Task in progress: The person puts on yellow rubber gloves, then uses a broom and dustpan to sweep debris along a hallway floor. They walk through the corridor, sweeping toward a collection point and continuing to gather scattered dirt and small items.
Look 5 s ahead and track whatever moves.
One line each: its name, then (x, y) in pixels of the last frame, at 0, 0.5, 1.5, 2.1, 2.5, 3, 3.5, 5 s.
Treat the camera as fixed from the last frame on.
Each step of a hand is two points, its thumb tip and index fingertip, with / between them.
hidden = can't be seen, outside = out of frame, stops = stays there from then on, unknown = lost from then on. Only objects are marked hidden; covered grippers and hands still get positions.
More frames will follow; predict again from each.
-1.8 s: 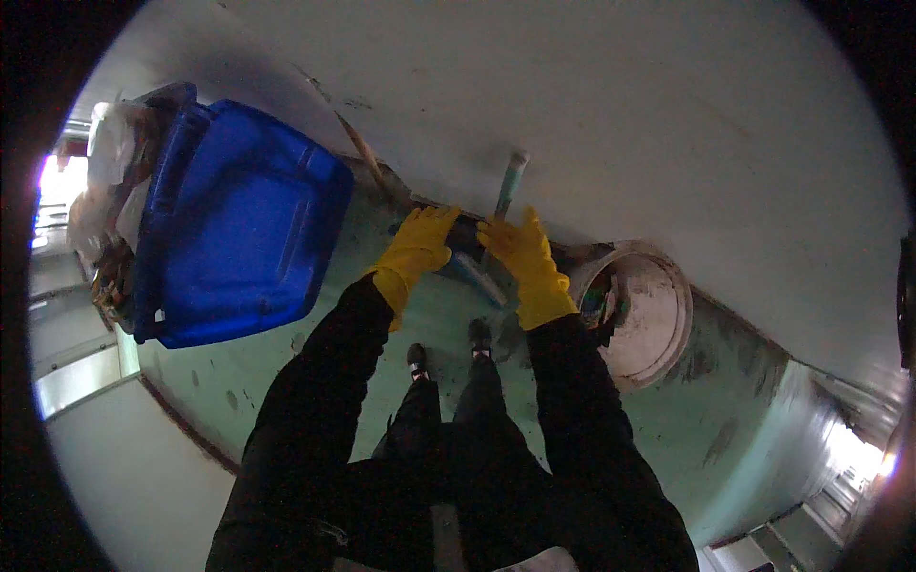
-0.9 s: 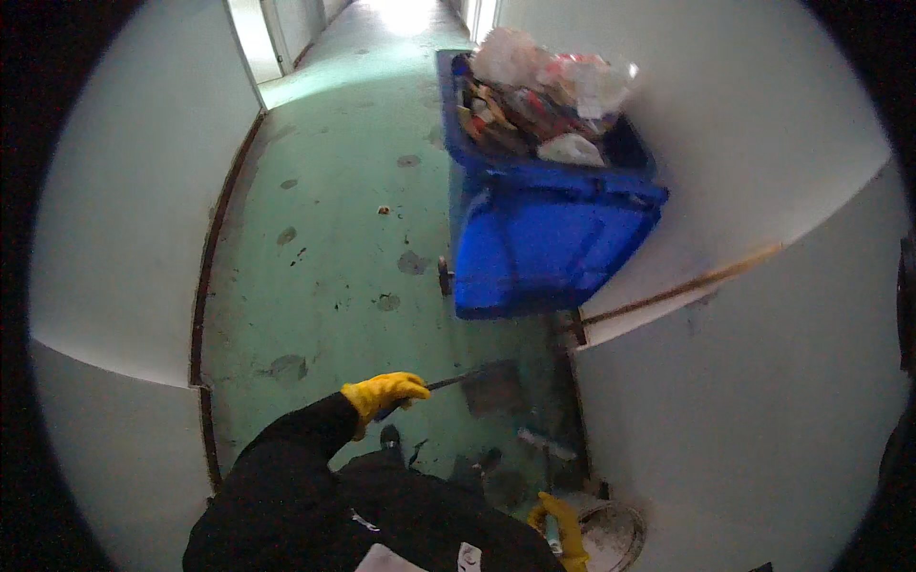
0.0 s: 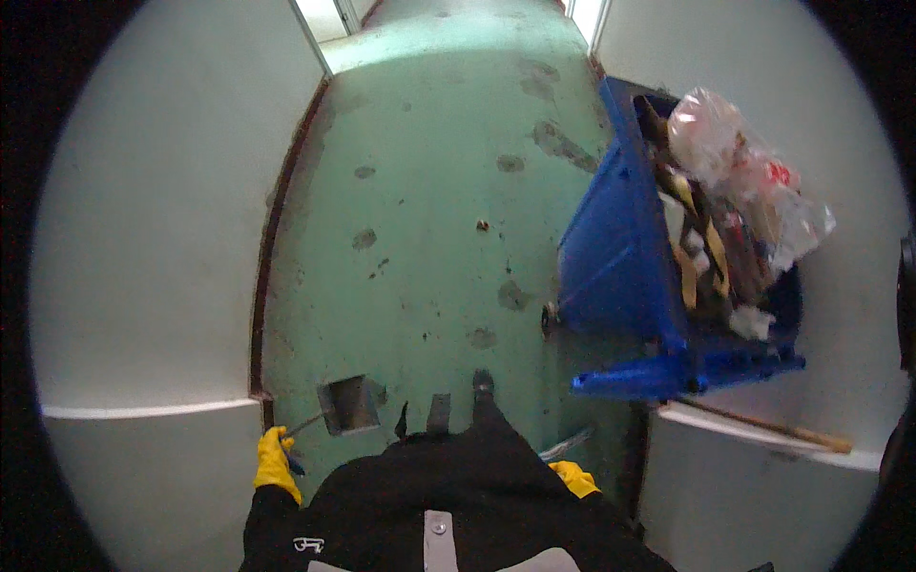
long-handled dustpan: (346, 406) (342, 344) (337, 151) (363, 91) (397, 60) (414, 57) (409, 46) (435, 20)
broom with blue bristles: (565, 446) (542, 381) (440, 145) (445, 114) (459, 91) (470, 94) (419, 65) (485, 30)
left hand: (275, 426)/(279, 430) (257, 375)/(266, 378) (269, 181)/(273, 185) (306, 90)/(310, 94) (345, 52)/(345, 57) (384, 48)/(383, 53) (401, 42)/(399, 47) (406, 10)/(406, 15)
right hand: (548, 469)/(546, 470) (516, 370)/(511, 370) (436, 148)/(435, 150) (434, 116)/(433, 119) (429, 92)/(438, 97) (432, 92)/(448, 102) (406, 69)/(415, 74) (481, 26)/(480, 27)

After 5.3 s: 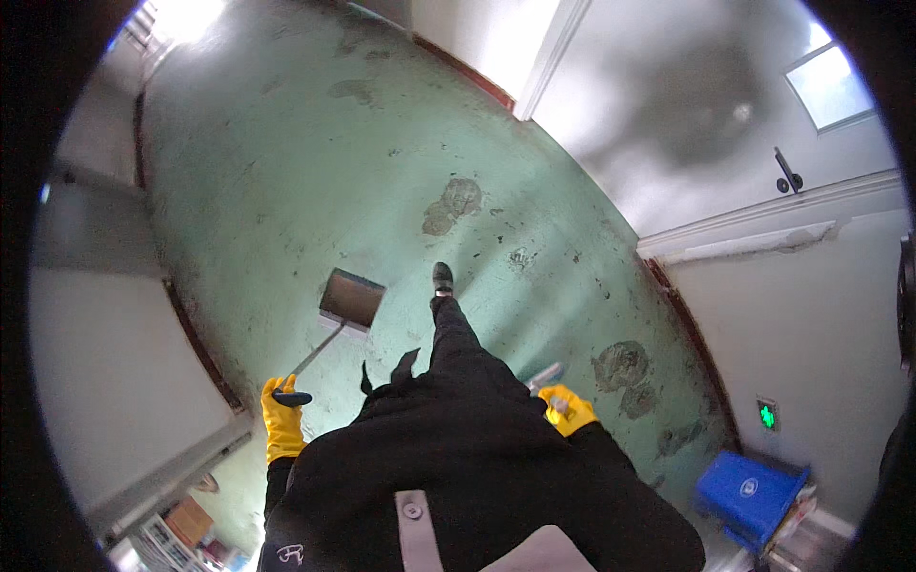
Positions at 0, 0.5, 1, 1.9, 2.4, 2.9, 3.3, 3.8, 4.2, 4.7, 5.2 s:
long-handled dustpan: (351, 300) (322, 198) (329, 124) (358, 55) (352, 57) (335, 57) (330, 63) (313, 80) (302, 88) (280, 48) (255, 46)
broom with blue bristles: (544, 379) (484, 189) (459, 139) (436, 53) (377, 60) (400, 67) (372, 60) (368, 63) (348, 66) (386, 54) (315, 21)
left hand: (277, 387)/(279, 380) (239, 293)/(230, 284) (260, 134)/(266, 143) (326, 62)/(328, 71) (328, 58)/(331, 65) (316, 61)/(318, 65) (305, 70)/(307, 75) (283, 90)/(290, 96) (268, 102)/(274, 110) (225, 84)/(233, 87) (215, 73)/(223, 73)
right hand: (551, 407)/(547, 405) (492, 210)/(490, 218) (464, 158)/(459, 169) (454, 77)/(457, 76) (422, 74)/(422, 80) (418, 94)/(419, 91) (414, 72)/(416, 75) (381, 81)/(390, 83) (386, 67)/(391, 74) (384, 57)/(385, 61) (322, 20)/(322, 23)

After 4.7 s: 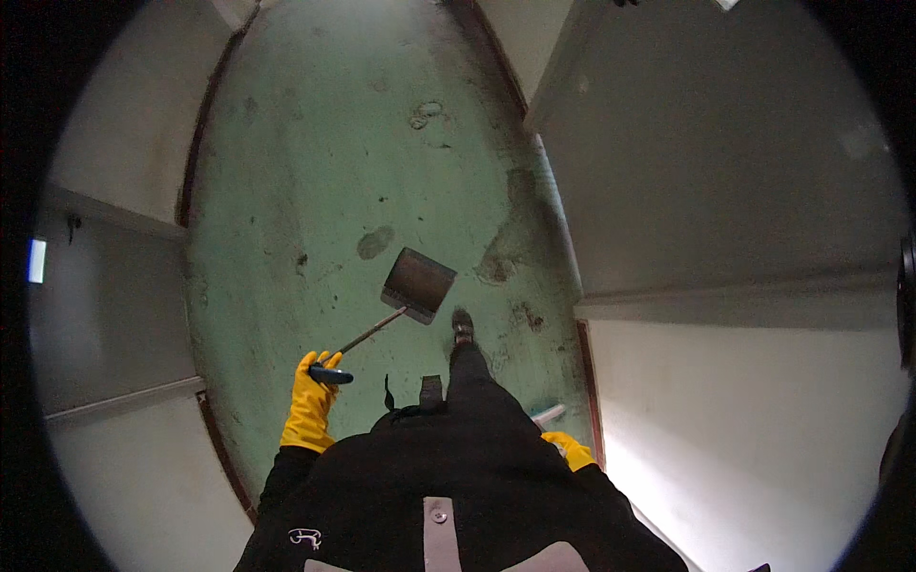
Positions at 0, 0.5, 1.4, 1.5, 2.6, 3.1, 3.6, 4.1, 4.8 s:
long-handled dustpan: (417, 286) (377, 215) (326, 67) (327, 62) outside outside outside outside outside
broom with blue bristles: (548, 416) (496, 239) (445, 99) (442, 89) outside outside outside outside outside
left hand: (309, 353)/(324, 354) (292, 273)/(305, 278) (277, 106)/(289, 105) (277, 101)/(289, 100) (283, 7)/(292, 8) outside outside outside outside
right hand: (542, 435)/(540, 436) (507, 265)/(504, 269) (471, 88)/(468, 89) (468, 79)/(464, 79) outside outside outside outside outside

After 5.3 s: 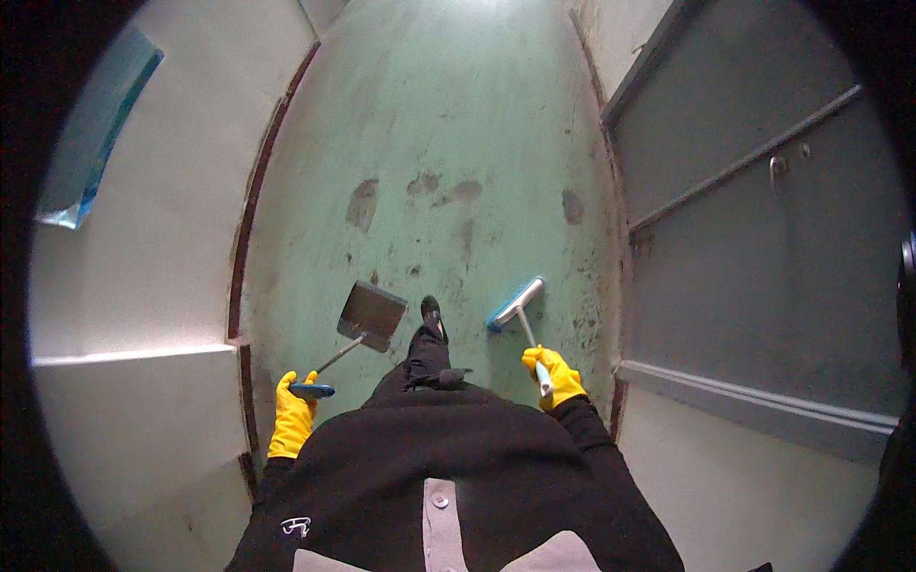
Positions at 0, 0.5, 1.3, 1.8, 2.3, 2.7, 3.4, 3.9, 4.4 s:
long-handled dustpan: (369, 316) (357, 183) (334, 111) (335, 69) (343, 47) (347, 46) (337, 57) (337, 57) (342, 51)
broom with blue bristles: (517, 305) (533, 306) (461, 116) (431, 80) (391, 29) (418, 23) (362, 53) (366, 51) (404, 41)
left hand: (289, 374)/(299, 375) (277, 232)/(292, 235) (275, 137)/(288, 139) (284, 89)/(292, 92) (302, 54)/(308, 58) (312, 51)/(315, 57) (316, 62)/(320, 68) stops
right hand: (537, 352)/(536, 351) (516, 325)/(510, 331) (472, 127)/(474, 128) (435, 90)/(435, 92) (409, 33)/(411, 37) (436, 29)/(439, 32) (406, 45)/(403, 50) (395, 51)/(393, 53) (426, 41)/(430, 46)

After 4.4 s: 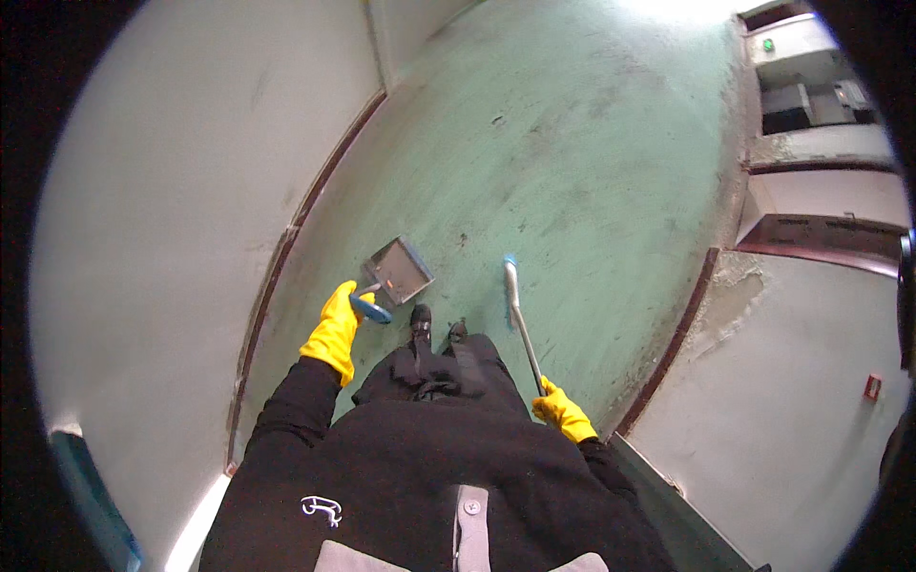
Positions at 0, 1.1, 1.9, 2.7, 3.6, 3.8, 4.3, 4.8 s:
long-handled dustpan: (396, 272) (534, 63) (623, 38) (649, 15) outside outside outside outside
broom with blue bristles: (512, 297) (605, 208) (673, 165) (697, 92) (704, 53) (712, 42) (710, 48) (704, 8)
left hand: (347, 280)/(354, 290) (436, 51)/(444, 60) outside outside outside outside outside outside
right hand: (534, 405)/(538, 379) (607, 215)/(598, 215) (656, 151)/(656, 150) (698, 97)/(694, 100) (711, 57)/(710, 57) (717, 44)/(715, 46) (704, 43)/(701, 44) (704, 7)/(702, 6)

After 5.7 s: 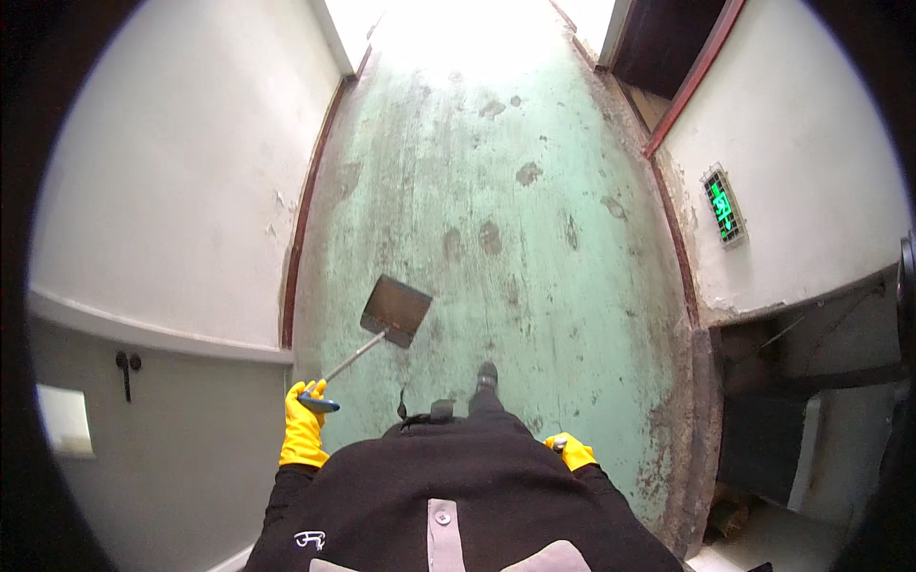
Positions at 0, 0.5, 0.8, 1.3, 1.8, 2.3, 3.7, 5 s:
long-handled dustpan: (394, 313) (399, 236) (429, 171) (469, 92) (467, 71) (486, 53) (482, 40) outside
broom with blue bristles: (557, 446) (536, 281) (549, 265) (554, 199) (554, 100) (562, 89) (520, 39) (523, 14)
left hand: (299, 381)/(311, 381) (320, 257)/(329, 265) (355, 181)/(361, 190) (383, 98)/(393, 105) (413, 65)/(422, 73) (430, 40)/(433, 45) (453, 33)/(453, 38) outside
right hand: (557, 439)/(556, 444) (546, 297)/(544, 300) (546, 297)/(543, 293) (554, 200)/(553, 202) (552, 99)/(549, 101) (559, 90)/(558, 89) (530, 42)/(534, 50) (528, 15)/(527, 17)

